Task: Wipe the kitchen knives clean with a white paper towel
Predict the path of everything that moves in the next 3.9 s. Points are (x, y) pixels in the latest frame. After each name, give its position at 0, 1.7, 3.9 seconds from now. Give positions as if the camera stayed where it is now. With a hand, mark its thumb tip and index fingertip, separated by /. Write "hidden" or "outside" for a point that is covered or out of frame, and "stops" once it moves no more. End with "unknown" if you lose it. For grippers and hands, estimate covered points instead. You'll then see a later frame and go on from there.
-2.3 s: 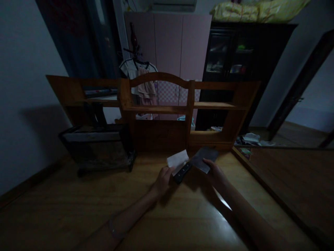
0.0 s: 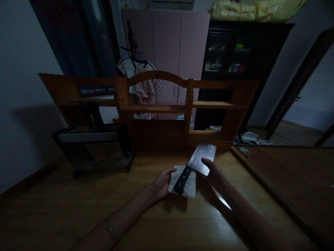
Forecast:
white paper towel: (183, 181) (181, 170) (171, 165)
left hand: (177, 170)/(186, 171) (177, 167)/(184, 168) (166, 163)/(168, 165)

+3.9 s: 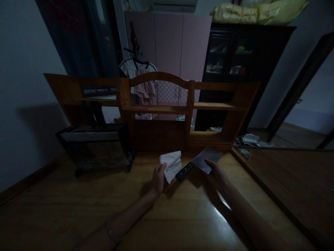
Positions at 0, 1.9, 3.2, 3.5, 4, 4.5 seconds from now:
steel cleaver with black handle: (201, 161) (207, 159) (206, 154) (210, 154) (206, 155) (205, 155)
white paper towel: (171, 165) (169, 167) (179, 178) (171, 171) (174, 170) (174, 170)
left hand: (166, 164)/(168, 166) (162, 163)/(166, 165) (176, 168)/(182, 174) (171, 165)/(173, 168) (169, 163)/(175, 162) (170, 163)/(176, 162)
right hand: (205, 161)/(203, 160) (211, 160)/(210, 158) (210, 156)/(209, 153) (213, 155)/(212, 152) (211, 156)/(209, 155) unknown

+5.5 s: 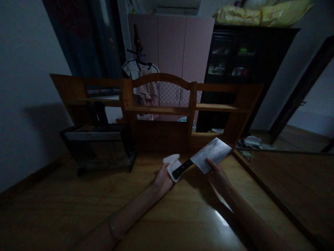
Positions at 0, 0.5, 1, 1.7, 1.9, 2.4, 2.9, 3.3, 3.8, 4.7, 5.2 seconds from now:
steel cleaver with black handle: (205, 157) (205, 158) (206, 159) (203, 163) (206, 161) (209, 160) (209, 161) (205, 162) (204, 162) (207, 162) (203, 164)
white paper towel: (173, 165) (174, 165) (165, 162) (191, 171) (192, 172) (190, 165) (192, 173) (188, 167) (186, 164) (194, 175) (194, 179)
left hand: (171, 162)/(176, 158) (172, 163)/(176, 158) (164, 160)/(169, 161) (188, 181)/(194, 170) (188, 183)/(194, 171) (187, 180)/(191, 163) (190, 188)/(195, 168) (185, 181)/(189, 162) (185, 175)/(190, 164) (190, 189)/(198, 174) (189, 193)/(198, 176)

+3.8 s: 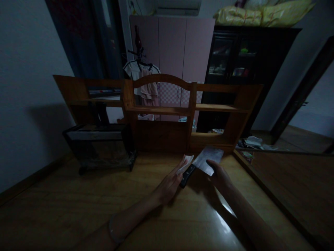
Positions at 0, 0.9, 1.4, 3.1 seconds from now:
white paper towel: (186, 164) (193, 175) (193, 178) (180, 169)
left hand: (184, 175)/(189, 164) (190, 189)/(198, 174) (189, 193)/(197, 175) (176, 166)/(184, 167)

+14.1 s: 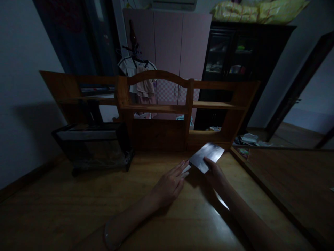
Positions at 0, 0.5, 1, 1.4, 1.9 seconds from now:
steel cleaver with black handle: (201, 160) (199, 162) (192, 166) (194, 165) (192, 169)
white paper towel: (186, 171) (170, 168) (177, 171) (183, 174) (182, 180)
left hand: (188, 182)/(194, 172) (164, 161)/(166, 163) unknown
right hand: (204, 158)/(200, 158) (202, 159)/(199, 158) (196, 162)/(193, 161) (198, 161)/(195, 161) (195, 163)/(191, 163)

